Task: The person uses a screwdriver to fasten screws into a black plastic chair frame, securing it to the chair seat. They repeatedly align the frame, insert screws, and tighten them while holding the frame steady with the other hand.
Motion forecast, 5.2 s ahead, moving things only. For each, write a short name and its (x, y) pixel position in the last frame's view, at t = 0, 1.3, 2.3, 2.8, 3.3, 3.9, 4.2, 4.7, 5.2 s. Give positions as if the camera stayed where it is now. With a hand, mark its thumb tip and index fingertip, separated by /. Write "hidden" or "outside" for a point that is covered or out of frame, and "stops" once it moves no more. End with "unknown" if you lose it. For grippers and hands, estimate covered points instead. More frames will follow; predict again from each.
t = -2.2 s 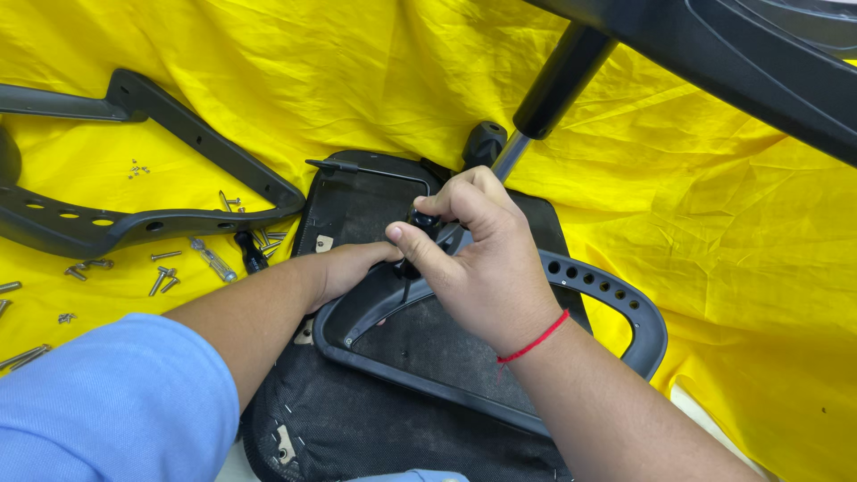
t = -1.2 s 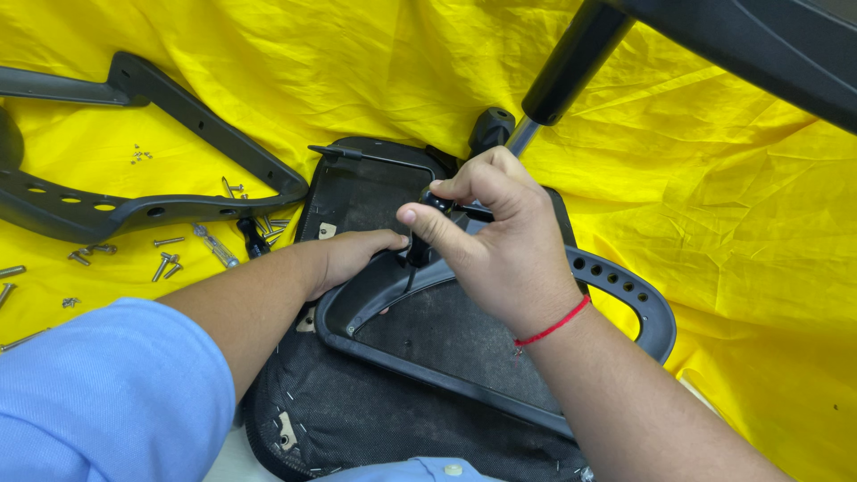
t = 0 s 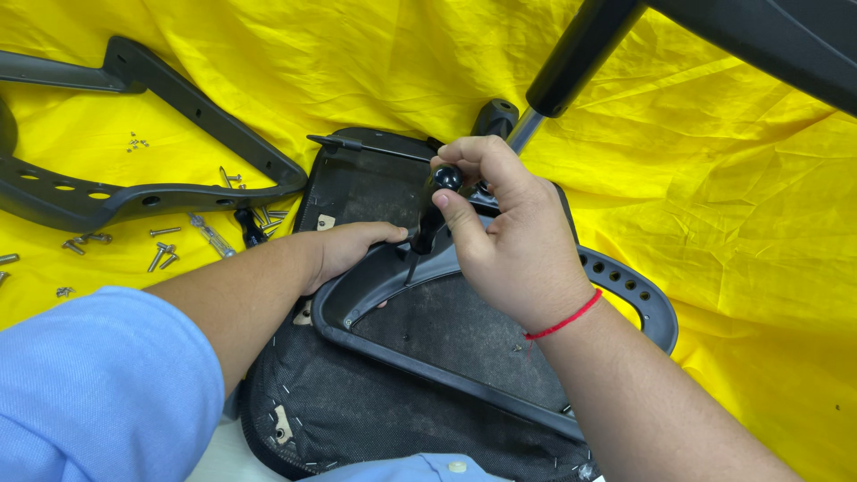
right hand: (437, 196)/(441, 163) (410, 207)/(442, 195) (423, 197)/(429, 160) (453, 194)/(437, 169) (420, 218)/(431, 178) (427, 211)/(417, 171) (427, 206)/(427, 172) (444, 206)/(440, 161) (443, 221)/(435, 178)

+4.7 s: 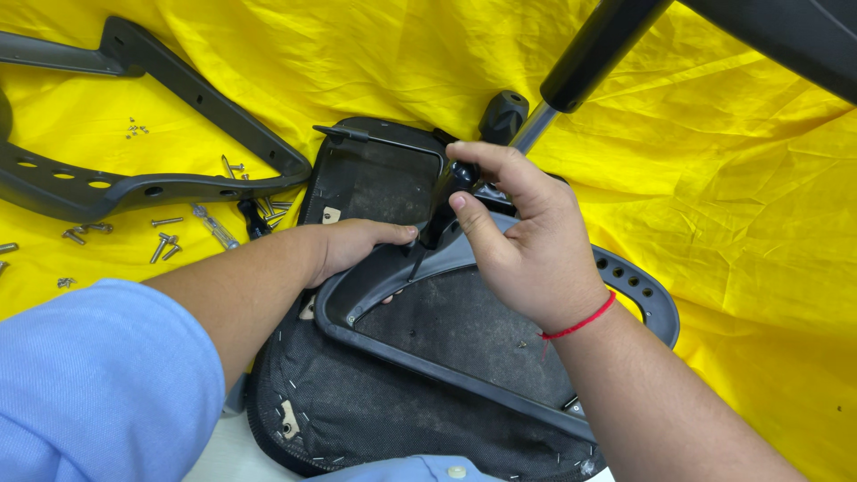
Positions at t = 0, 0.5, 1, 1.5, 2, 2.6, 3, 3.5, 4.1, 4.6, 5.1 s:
black-handled screwdriver: (439, 220) (440, 231) (480, 211) (535, 237) (546, 222) (549, 223) (538, 240) (537, 242) (463, 239) (438, 241) (425, 231)
small silver screw: hidden hidden (409, 270) (424, 279) (402, 253) (376, 224) (360, 206) (362, 205) stops
left hand: (419, 228)/(421, 267) (417, 229)/(419, 266) (413, 228)/(414, 271) (401, 239)/(374, 255) (412, 229)/(417, 215) (383, 200)/(377, 194) (352, 206)/(359, 203) (355, 211)/(367, 200) (366, 265)/(354, 267) (364, 255)/(374, 253) (380, 233)/(380, 261)
right hand: (454, 202)/(451, 155) (453, 218)/(447, 173) (513, 186)/(524, 148) (602, 211)/(613, 190) (623, 205)/(637, 186) (624, 206)/(639, 188) (607, 221)/(621, 198) (601, 225)/(613, 201) (511, 229)/(524, 195) (481, 220)/(495, 182) (456, 210)/(473, 167)

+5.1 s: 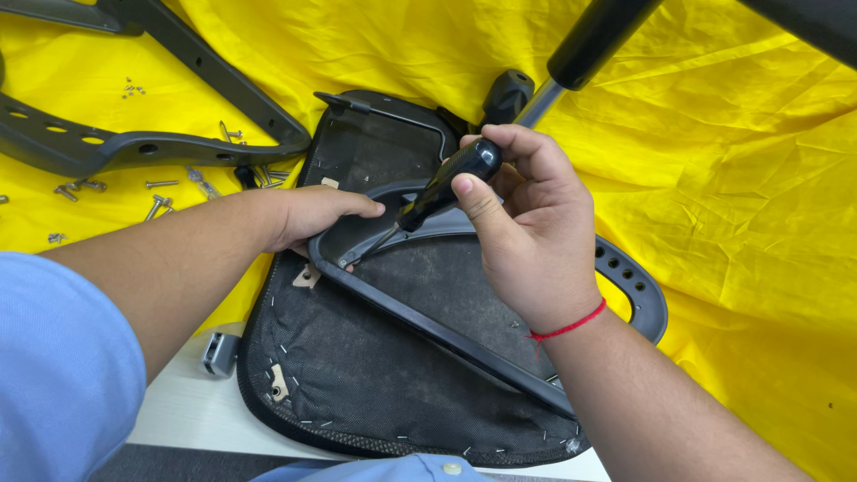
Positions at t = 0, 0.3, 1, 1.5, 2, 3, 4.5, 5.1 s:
black-handled screwdriver: (426, 204) (402, 202) (396, 202) (361, 205) (328, 206) (324, 199) (326, 201) (288, 168)
left hand: (381, 208)/(381, 237) (380, 209)/(381, 239) (377, 215)/(377, 240) (383, 209)/(372, 238) (389, 226)/(386, 241) (384, 242)/(391, 244) stops
right hand: (458, 182)/(478, 137) (424, 183)/(441, 138) (415, 188)/(430, 140) (367, 210)/(356, 150) (318, 199)/(301, 147) (303, 233)/(314, 162) (314, 191)/(282, 142) (262, 174)/(259, 135)

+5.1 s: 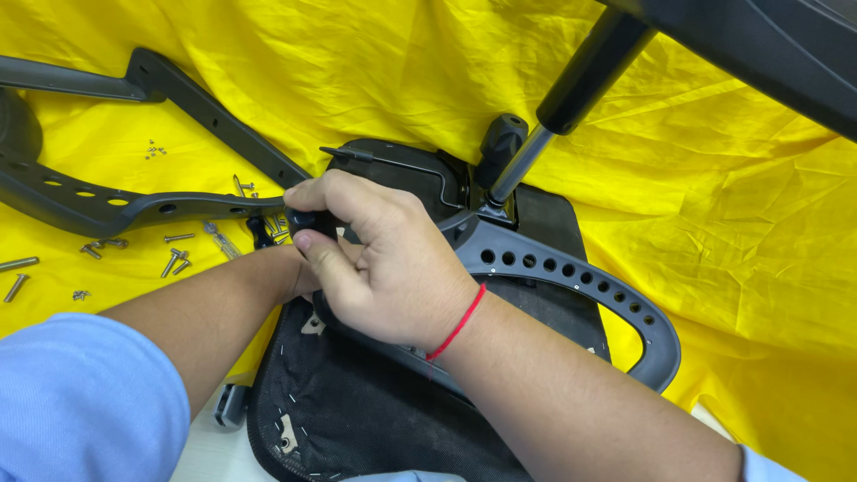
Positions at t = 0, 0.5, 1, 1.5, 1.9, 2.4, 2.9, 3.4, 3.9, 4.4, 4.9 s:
black-handled screwdriver: (312, 228) (300, 227) (304, 229) (311, 219) (293, 231) (306, 228) (319, 237) (345, 248) (324, 248) (373, 225) (475, 211)
black plastic armrest frame with holes: (491, 323) (492, 322) (490, 327) (491, 322) (490, 320) (490, 323) (490, 325) (486, 336) (486, 335) (485, 338) (477, 336)
small silver screw: (344, 316) (344, 316) (344, 316) (344, 316) (344, 316) (344, 316) (344, 316) (344, 316) (343, 308) (342, 301) (397, 283)
left hand: (400, 277)/(404, 286) (405, 276)/(411, 284) (406, 277)/(413, 286) (403, 279)/(415, 287) (400, 280)/(414, 287) (400, 281)/(416, 289) (392, 285)/(415, 295) (372, 268)/(381, 278) (380, 262)/(380, 282) (379, 255)/(376, 280) (370, 262)/(347, 270)
right hand: (289, 234)/(287, 200) (288, 238)/(276, 200) (295, 245)/(282, 205) (307, 234)/(294, 196) (299, 256)/(278, 210) (304, 244)/(283, 204) (310, 245)/(289, 206) (350, 232)/(332, 197) (314, 264)/(311, 213) (391, 205)/(382, 160) (521, 175)/(534, 131)

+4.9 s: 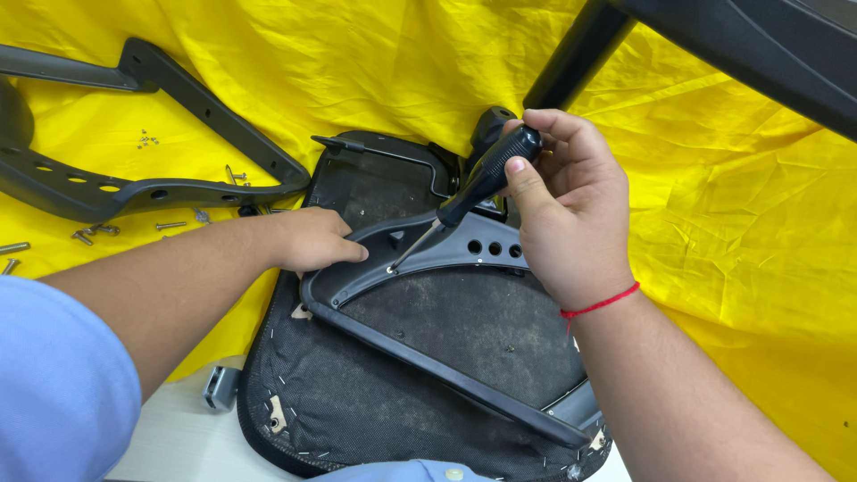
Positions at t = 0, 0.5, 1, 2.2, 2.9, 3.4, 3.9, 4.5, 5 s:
black-handled screwdriver: (466, 198) (506, 186) (511, 188) (447, 301) (441, 304) (437, 311) (462, 296) (484, 241) (474, 242)
black plastic armrest frame with holes: (471, 324) (476, 324) (476, 324) (476, 324) (479, 326) (446, 334) (420, 338) (411, 347) (410, 347)
small silver screw: (391, 269) (407, 238) (410, 235) (349, 212) (357, 213) (366, 215) stops
left hand: (364, 254)/(342, 263) (380, 222)/(389, 215) (401, 245)/(406, 238) (340, 209)/(353, 191) (383, 263)/(391, 254) (394, 238)/(387, 283) (381, 252)/(389, 288) (359, 269)/(384, 291) (358, 270)/(381, 290)
right hand: (510, 161)/(521, 118) (569, 153)/(592, 117) (572, 159)/(592, 124) (500, 275)/(500, 271) (495, 275)/(489, 274) (486, 274)/(483, 276) (514, 256)/(510, 262) (515, 211)/(531, 198) (495, 220)/(511, 199)

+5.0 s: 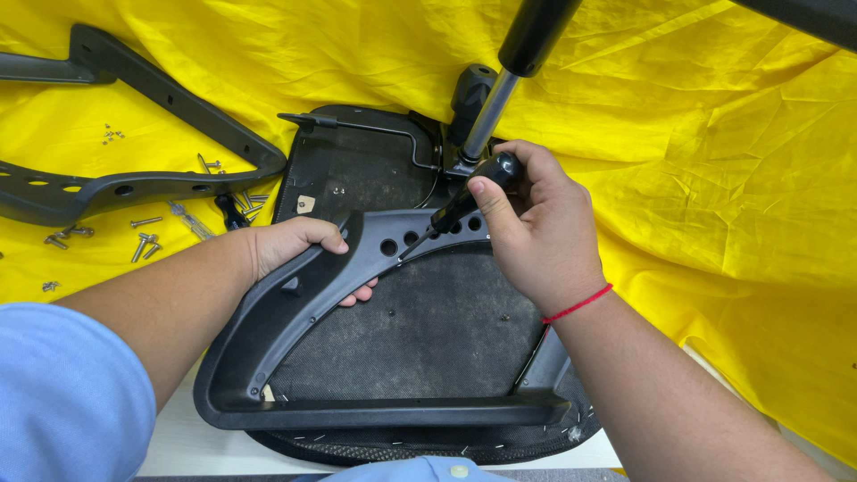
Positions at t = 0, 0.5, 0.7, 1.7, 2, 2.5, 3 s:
black-handled screwdriver: (455, 210) (424, 212) (415, 217) (415, 220) (420, 203) (418, 216) (430, 206)
right hand: (475, 186)/(491, 162) (435, 203)/(419, 149) (395, 204)/(402, 153) (412, 202)/(419, 174) (406, 201)/(449, 186) (417, 202)/(432, 177) (408, 194)/(447, 191)

